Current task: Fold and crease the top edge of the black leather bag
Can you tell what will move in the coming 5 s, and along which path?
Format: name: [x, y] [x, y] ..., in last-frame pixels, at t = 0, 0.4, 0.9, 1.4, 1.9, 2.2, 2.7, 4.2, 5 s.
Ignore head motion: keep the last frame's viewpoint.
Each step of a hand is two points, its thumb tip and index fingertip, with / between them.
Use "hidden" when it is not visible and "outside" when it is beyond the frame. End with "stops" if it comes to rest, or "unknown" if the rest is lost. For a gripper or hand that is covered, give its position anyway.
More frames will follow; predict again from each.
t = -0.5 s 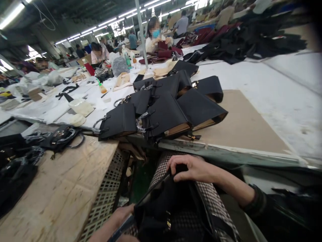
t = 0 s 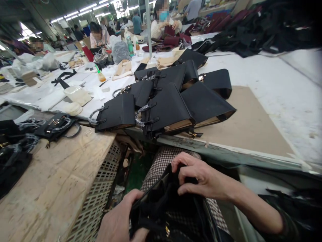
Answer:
black leather handbag with gold clasp: [170, 211] [169, 212] [167, 214] [170, 209] [169, 204] [168, 202] [164, 199] [163, 198] [165, 194]
left hand: [145, 224]/[144, 196] [142, 218]/[141, 198] [141, 214]/[144, 197] [138, 203]/[140, 193] [142, 199]/[139, 201] [142, 197]/[138, 201] [142, 193]/[137, 197] [151, 175]/[147, 184] [162, 170]/[154, 176]
right hand: [178, 193]/[184, 188] [171, 191]/[161, 187] [168, 187]/[175, 190] [174, 188]/[174, 186] [173, 174]/[177, 177] [170, 170]/[176, 173] [165, 166]/[169, 170] [168, 166]/[170, 170] [174, 168]/[180, 173]

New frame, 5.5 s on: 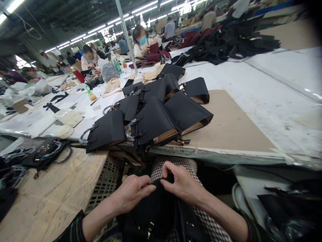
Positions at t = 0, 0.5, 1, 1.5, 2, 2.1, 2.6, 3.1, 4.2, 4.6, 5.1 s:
black leather handbag with gold clasp: [157, 216] [156, 225] [158, 233] [159, 236] [162, 234] [162, 236] [162, 235] [162, 233] [164, 228] [164, 228] [159, 233]
left hand: [154, 188]/[149, 193] [156, 190]/[146, 200] [126, 230]/[131, 233] [150, 205]/[148, 209] [164, 192]/[157, 199] [162, 197]/[157, 204] [161, 196]/[157, 201] [156, 185]/[154, 193] [155, 208]/[164, 202] [165, 195]/[156, 195] [166, 201]/[167, 187]
right hand: [165, 181]/[166, 180] [166, 185]/[168, 180] [168, 188]/[164, 185] [161, 197]/[159, 200] [163, 193]/[162, 198] [162, 194]/[161, 198] [162, 194]/[162, 199] [163, 193]/[163, 197] [165, 193]/[166, 194] [167, 183]/[164, 188] [188, 239]/[183, 191]

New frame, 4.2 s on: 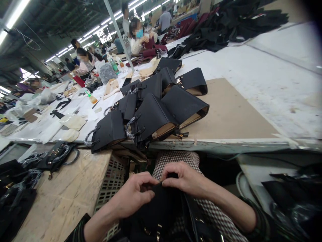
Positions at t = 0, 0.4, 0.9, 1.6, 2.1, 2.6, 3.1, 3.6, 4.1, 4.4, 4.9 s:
black leather handbag with gold clasp: [163, 215] [162, 215] [158, 220] [183, 224] [184, 211] [189, 211] [188, 211] [191, 214] [190, 218] [191, 220] [190, 216]
left hand: [154, 198]/[162, 192] [163, 186]/[155, 187] [165, 192]/[166, 179] [162, 201]/[163, 186] [165, 185]/[161, 183] [167, 179]/[162, 182] [167, 179]/[162, 181] [167, 187]/[161, 187] [168, 189]/[163, 191] [168, 188]/[163, 190] [167, 181]/[161, 185]
right hand: [163, 184]/[164, 185] [163, 175]/[162, 180] [183, 224]/[179, 181] [213, 205]/[201, 181] [209, 196]/[201, 187] [207, 194]/[201, 187] [204, 188]/[202, 191] [206, 195]/[204, 194] [211, 195]/[206, 200] [209, 200]/[215, 212] [207, 195]/[210, 187]

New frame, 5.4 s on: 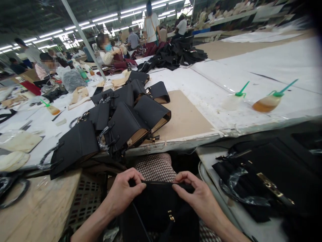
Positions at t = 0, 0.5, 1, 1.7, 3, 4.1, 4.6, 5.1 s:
black leather handbag with gold clasp: [162, 212] [162, 212] [161, 215] [170, 212] [164, 210] [168, 216] [168, 214] [169, 213]
left hand: [143, 183]/[138, 189] [145, 182]/[141, 187] [145, 183]/[140, 188] [152, 182]/[147, 187] [140, 185]/[140, 186] [141, 183]/[140, 186] [142, 183]/[142, 188] [145, 178]/[140, 188]
right hand: [175, 184]/[176, 183] [162, 188]/[167, 189] [156, 186]/[165, 194] [162, 184]/[165, 188] [149, 186]/[146, 178] [150, 183]/[149, 184] [148, 183]/[146, 188] [148, 181]/[151, 188]

